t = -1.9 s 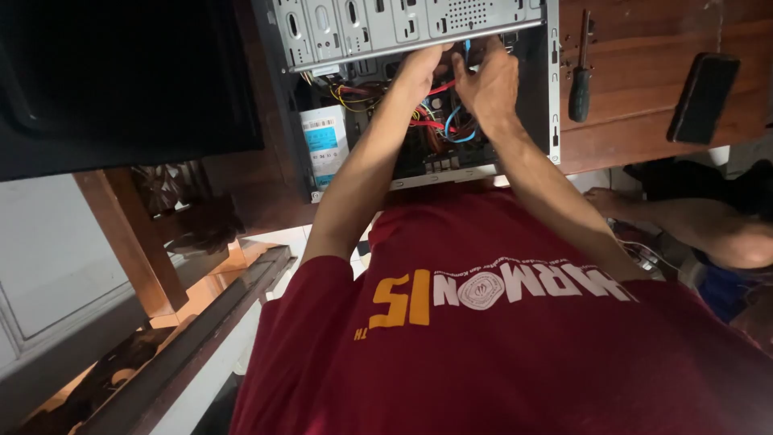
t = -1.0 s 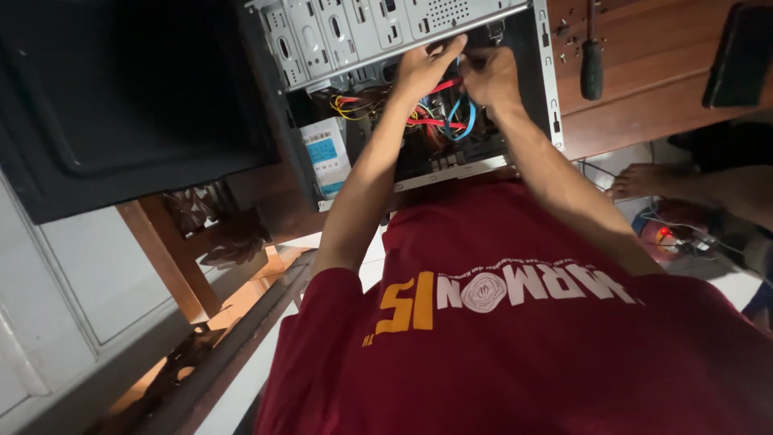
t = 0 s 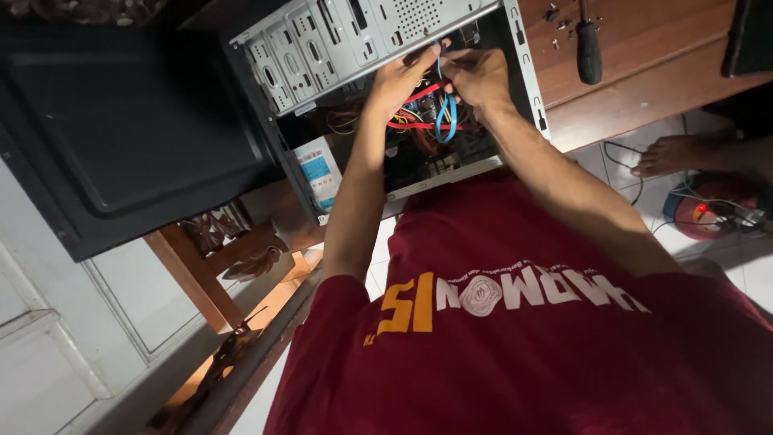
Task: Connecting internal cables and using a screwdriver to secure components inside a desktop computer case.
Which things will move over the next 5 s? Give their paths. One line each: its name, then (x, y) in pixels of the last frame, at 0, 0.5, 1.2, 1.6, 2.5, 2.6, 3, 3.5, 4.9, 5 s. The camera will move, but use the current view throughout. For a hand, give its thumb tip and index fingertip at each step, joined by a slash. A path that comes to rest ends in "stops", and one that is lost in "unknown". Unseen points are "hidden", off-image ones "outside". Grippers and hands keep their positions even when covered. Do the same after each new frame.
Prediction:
left hand: (439, 50)/(432, 43) (439, 50)/(423, 46) (440, 50)/(427, 43) (440, 47)/(431, 44) (442, 48)/(431, 44) (442, 47)/(434, 44) (441, 43)/(425, 39) (417, 46)/(423, 41) (432, 51)/(435, 47) (431, 50)/(434, 47)
right hand: (442, 60)/(441, 60) (444, 53)/(444, 58) (451, 51)/(445, 57) (449, 51)/(446, 55) (450, 49)/(446, 54) (450, 49)/(447, 52) (459, 49)/(444, 51) (457, 48)/(441, 54) (453, 56)/(431, 52) (442, 53)/(429, 51)

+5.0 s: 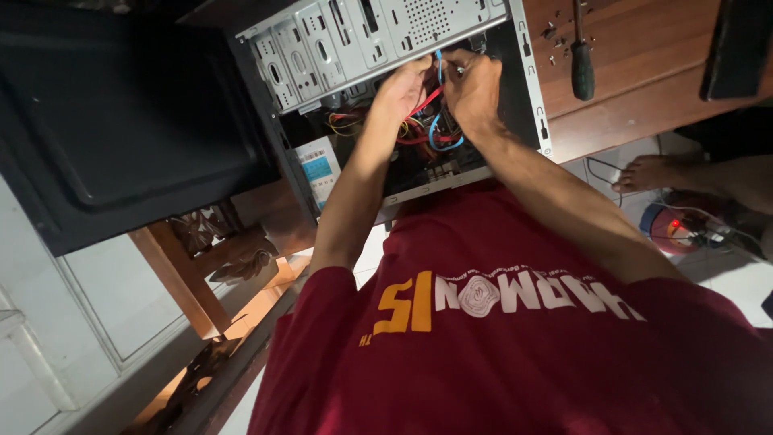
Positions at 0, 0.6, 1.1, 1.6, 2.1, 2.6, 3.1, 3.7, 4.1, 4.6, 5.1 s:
open desktop computer case: (396, 88) (396, 88) (396, 88) (394, 93) (385, 89) (380, 93) (378, 94) (366, 117) stops
left hand: (436, 59)/(438, 57) (427, 56)/(424, 35) (385, 108)/(371, 79) (290, 149)/(241, 118) (285, 147)/(240, 116) (282, 147)/(239, 120) (356, 144)/(351, 126) (400, 153)/(379, 91) (397, 161)/(380, 92) (397, 156)/(383, 101) (397, 154)/(381, 121)
right hand: (450, 61)/(437, 59) (444, 82)/(436, 70) (517, 66)/(528, 31) (513, 88)/(521, 50) (494, 89)/(511, 51) (496, 86)/(514, 55) (504, 74)/(511, 63) (465, 139)/(462, 144) (475, 146)/(475, 134) (471, 146)/(478, 148) (468, 145)/(471, 146)

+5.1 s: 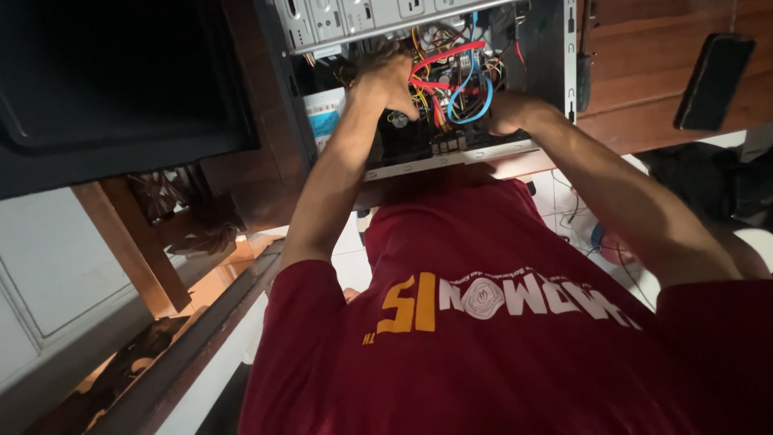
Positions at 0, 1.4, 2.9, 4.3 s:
left hand: (412, 122)/(398, 84) (412, 118)/(394, 85) (409, 118)/(408, 57) (418, 113)/(403, 68)
right hand: (485, 124)/(485, 126) (489, 116)/(487, 120) (494, 128)/(494, 116) (500, 127)/(503, 127)

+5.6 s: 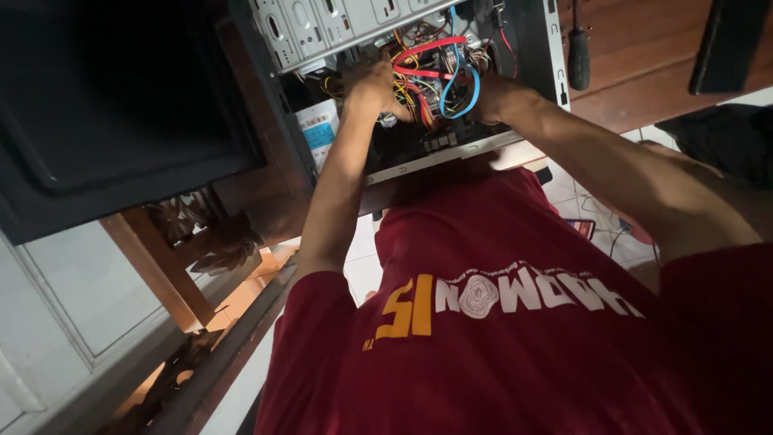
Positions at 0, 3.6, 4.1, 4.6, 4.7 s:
screwdriver with dark green handle: (579, 39) hidden outside (246, 7) outside
left hand: (413, 123)/(384, 46) (332, 65)/outside (330, 57)/(296, 7) (337, 53)/outside (329, 55)/outside

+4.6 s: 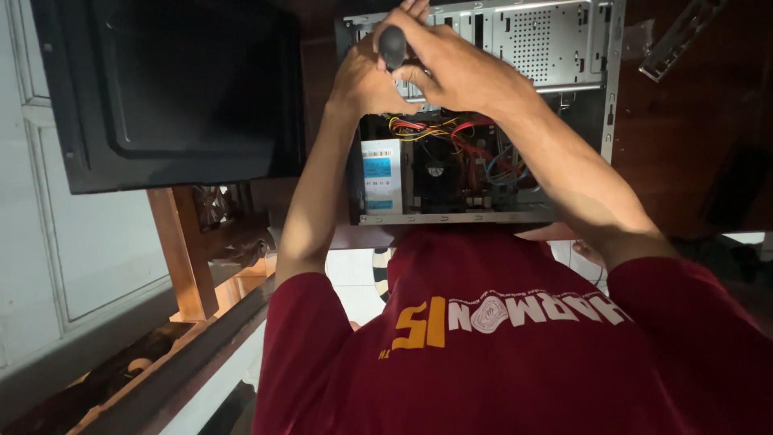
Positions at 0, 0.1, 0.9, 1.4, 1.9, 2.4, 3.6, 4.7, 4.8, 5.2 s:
screwdriver with dark green handle: (393, 53) (401, 44) (404, 36) (381, 67) (381, 42) (386, 36) (414, 36) (413, 46) (414, 44) (397, 55)
left hand: (425, 102)/(418, 17) (420, 102)/(418, 33) (414, 101)/(408, 42) (397, 79)/(391, 55) (374, 14)/outside (375, 26)/outside (368, 15)/outside stops
right hand: (396, 73)/(383, 54) (393, 67)/(387, 37) (371, 53)/(389, 33) (351, 58)/(334, 63) (375, 22)/(349, 18) (377, 35)/(356, 16) (419, 33)/outside (421, 32)/(430, 3) (423, 31)/(432, 2) (401, 53)/(395, 30)

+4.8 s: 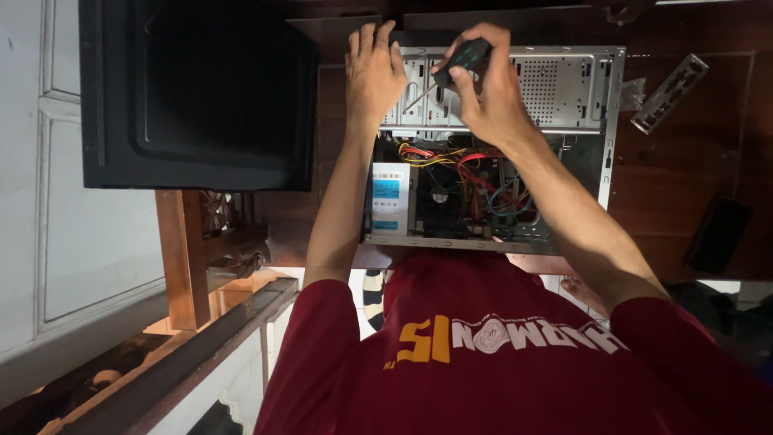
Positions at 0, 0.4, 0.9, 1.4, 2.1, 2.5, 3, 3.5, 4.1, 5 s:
screwdriver with dark green handle: (444, 75) (427, 83) (420, 75) (410, 74) (423, 60) (416, 62) (410, 62) (444, 44) (456, 19) outside
left hand: (394, 47)/(392, 23) (396, 46)/(391, 24) (405, 53)/(393, 20) (402, 55)/(392, 21) (399, 55)/(391, 19) (401, 59)/(394, 17) (378, 47)/(383, 9) (374, 44)/(384, 13) stops
right hand: (454, 64)/(466, 39) (431, 82)/(429, 60) (408, 77)/(394, 57) (392, 81)/(388, 66) (399, 62)/(389, 52) (394, 72)/(391, 56) (411, 68)/(388, 46) (439, 39)/outside (456, 10)/outside outside

